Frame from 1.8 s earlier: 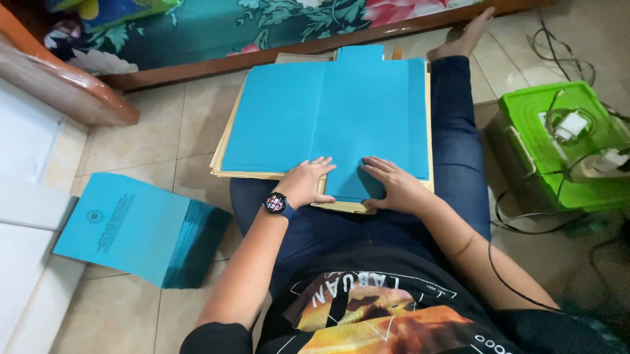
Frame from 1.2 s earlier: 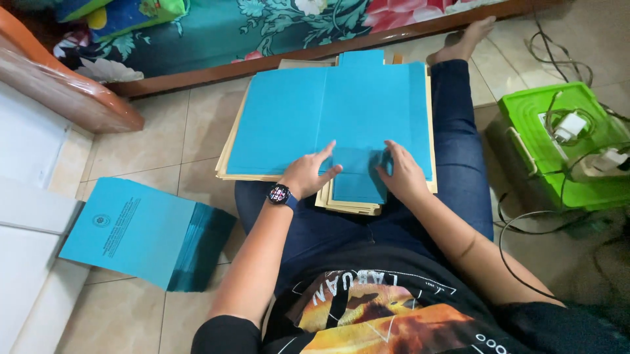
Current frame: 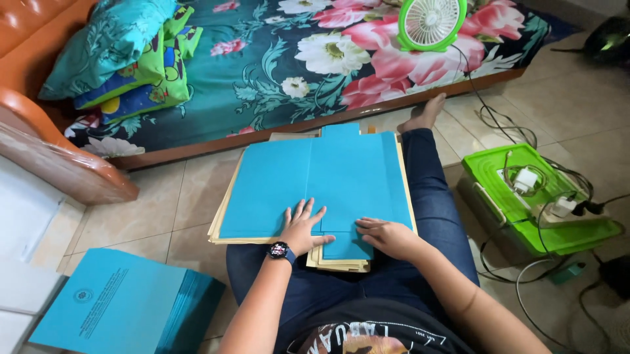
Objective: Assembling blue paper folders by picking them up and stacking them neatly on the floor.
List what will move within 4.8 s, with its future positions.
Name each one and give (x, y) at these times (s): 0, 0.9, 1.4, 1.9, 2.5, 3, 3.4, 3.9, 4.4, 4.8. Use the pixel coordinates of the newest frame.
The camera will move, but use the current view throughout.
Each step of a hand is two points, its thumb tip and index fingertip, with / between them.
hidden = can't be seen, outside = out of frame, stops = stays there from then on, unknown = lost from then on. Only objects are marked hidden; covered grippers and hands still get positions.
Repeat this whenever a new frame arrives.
blue paper folder: (317, 192) (309, 183) (298, 183) (293, 190) (299, 188) (338, 195) (323, 195) (333, 204) stops
left hand: (336, 238)/(325, 209) (345, 234)/(330, 217) (346, 238)/(364, 220) (345, 244)/(368, 232) (343, 237)/(365, 227) (282, 199)/(288, 193) (263, 196)/(254, 187) (308, 205)/(303, 189) (306, 204)/(298, 190) (334, 244)/(318, 214)
right hand: (364, 236)/(357, 230) (393, 213)/(402, 190) (374, 230)/(366, 216) (437, 86)/(433, 94) (390, 223)/(381, 210) (404, 179)/(403, 159) (378, 183)/(381, 171) (316, 209)/(308, 191) (366, 191)/(375, 170) (379, 213)/(395, 194)

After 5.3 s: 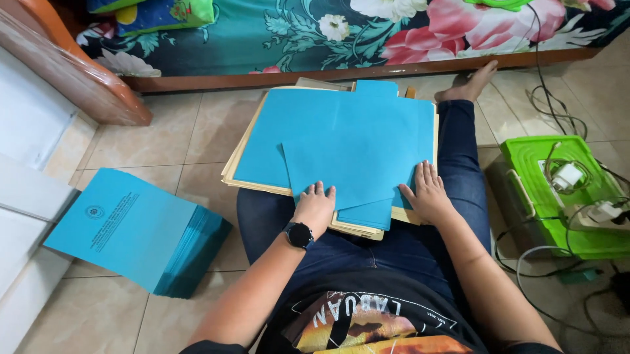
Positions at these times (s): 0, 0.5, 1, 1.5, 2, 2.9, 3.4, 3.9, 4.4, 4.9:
blue paper folder: (356, 165) (360, 161) (344, 100) (114, 195) (139, 234) (122, 224) stops
blue paper folder: (337, 113) (337, 113) (337, 113) (337, 113) (337, 113) (337, 113) (337, 113) (337, 113) (336, 146) (346, 128)
stack of unfolded blue and yellow folders: (335, 152) (335, 152) (335, 152) (335, 152) (335, 152) (335, 152) (335, 152) (337, 151) (335, 153) (343, 138)
left hand: (326, 210)/(332, 187) (322, 202)/(332, 184) (271, 192)/(271, 186) (108, 261)/(82, 274) (160, 288)/(129, 288) (239, 232)/(235, 220) (308, 199)/(302, 179) (321, 208)/(290, 193) (316, 179)/(289, 195) (320, 161)/(291, 172)
right hand: (400, 182)/(420, 164) (464, 165)/(448, 152) (356, 195)/(358, 168) (193, 208)/(196, 189) (179, 228)/(184, 210) (339, 180)/(334, 165) (449, 162)/(459, 158) (434, 152)/(449, 153) (425, 140)/(435, 148) (437, 103)/(447, 100)

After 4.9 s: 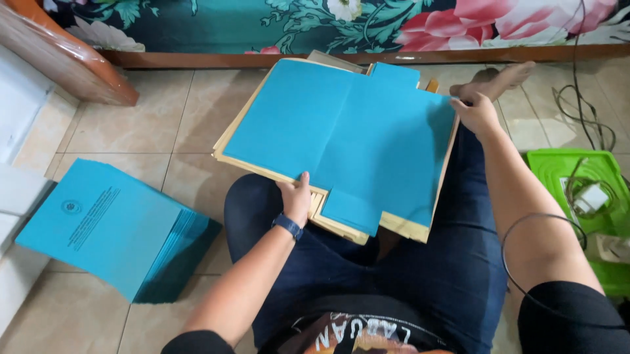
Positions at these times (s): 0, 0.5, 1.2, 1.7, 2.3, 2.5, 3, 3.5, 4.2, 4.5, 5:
blue paper folder: (340, 138) (365, 126) (377, 117) (392, 92) (395, 97) (395, 100) (391, 108) (400, 106) (397, 113) (395, 102) (388, 111)
stack of unfolded blue and yellow folders: (338, 145) (363, 132) (372, 124) (388, 100) (392, 104) (392, 107) (389, 113) (397, 110) (395, 119) (391, 108) (385, 114)
left hand: (312, 168)/(281, 177) (330, 149)/(298, 154) (305, 66)/(284, 78) (314, 49)/(304, 43) (337, 161)/(342, 158) (343, 166)/(324, 163) (340, 168)/(341, 168) (332, 137)/(322, 146) (286, 140)/(305, 145) (291, 152)/(302, 163) (289, 167)/(306, 169)
right hand: (447, 102)/(459, 99) (426, 98)/(453, 79) (464, 119)/(488, 118) (470, 97)/(491, 114) (477, 101)/(492, 103) (476, 109)/(490, 116) (473, 122)/(486, 131) (479, 137)/(492, 152) (496, 136)/(493, 144) (420, 181)/(432, 152) (394, 190)/(400, 162)

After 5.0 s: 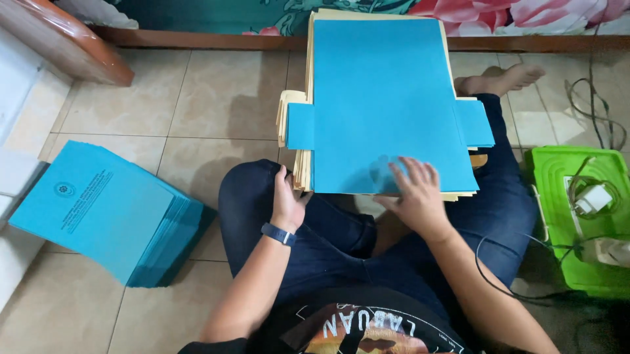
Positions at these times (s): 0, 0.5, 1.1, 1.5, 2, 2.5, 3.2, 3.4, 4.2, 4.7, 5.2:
blue paper folder: (386, 108) (384, 109) (386, 104) (383, 108) (385, 106) (384, 105) (395, 97) (392, 91) (385, 113) (359, 156) (358, 154)
stack of unfolded blue and yellow folders: (382, 110) (380, 110) (383, 105) (382, 109) (383, 107) (383, 106) (394, 102) (391, 97) (386, 120) (357, 161) (355, 158)
left hand: (281, 162)/(299, 164) (282, 137)/(293, 136) (304, 136)/(305, 140) (308, 140)/(309, 138) (317, 130)/(310, 131) (320, 134)/(312, 139) (312, 122)/(311, 122) (311, 107)/(308, 108) (318, 131)/(306, 137) (292, 195)/(283, 192) (292, 196)/(280, 196)
right hand: (388, 191)/(396, 162) (506, 115)/(477, 127) (478, 133)/(475, 140) (471, 132)/(472, 139) (465, 134)/(471, 153) (470, 131)/(474, 153) (491, 116)/(497, 132) (489, 103)/(497, 119) (474, 126)/(475, 140) (449, 180)/(459, 191) (457, 187)/(455, 196)

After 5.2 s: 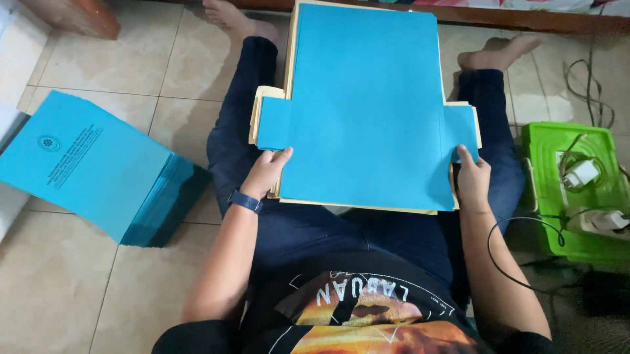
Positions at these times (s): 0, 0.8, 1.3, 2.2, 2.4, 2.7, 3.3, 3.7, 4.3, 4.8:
blue paper folder: (366, 108) (368, 114) (373, 117) (363, 102) (346, 97) (348, 98) (350, 102) stops
left hand: (299, 148)/(285, 151) (286, 163)/(277, 167) (367, 233)/(352, 230) (322, 168)/(316, 170) (323, 170)/(318, 169) (326, 176)/(333, 167) (325, 167)/(323, 143) (359, 174)/(360, 148) (386, 160)/(382, 133) (405, 161)/(418, 132)
right hand: (462, 147)/(459, 157) (471, 151)/(478, 149) (423, 198)/(432, 175) (404, 183)/(405, 174) (362, 206)/(364, 175) (356, 209)/(360, 176) (370, 199)/(372, 165) (357, 198)/(363, 161) (445, 153)/(464, 134) (422, 153)/(418, 142)

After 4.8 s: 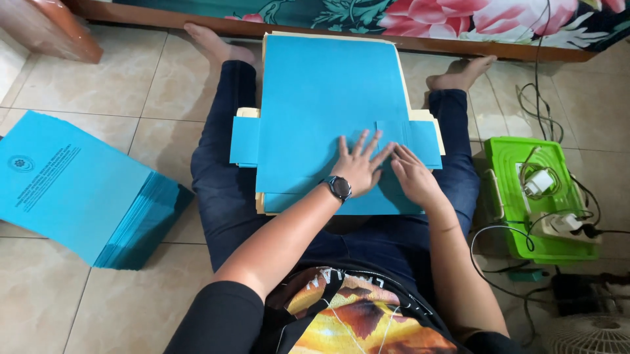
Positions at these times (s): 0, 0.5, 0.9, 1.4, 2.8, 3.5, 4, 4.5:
blue paper folder: (330, 116) (331, 119) (326, 118) (334, 119) (345, 129) (334, 153) (335, 153) (335, 162)
left hand: (380, 171)/(390, 145) (386, 179)/(384, 148) (369, 170)/(374, 149) (251, 151)/(235, 144) (267, 150)/(283, 146) (265, 124)/(248, 105) (308, 149)/(299, 122) (299, 145)/(281, 122)
right hand: (394, 163)/(390, 154) (390, 151)/(393, 128) (373, 190)/(393, 157) (371, 189)/(391, 153) (427, 158)/(418, 141) (399, 140)/(403, 131) (322, 156)/(314, 132) (364, 141)/(374, 117)

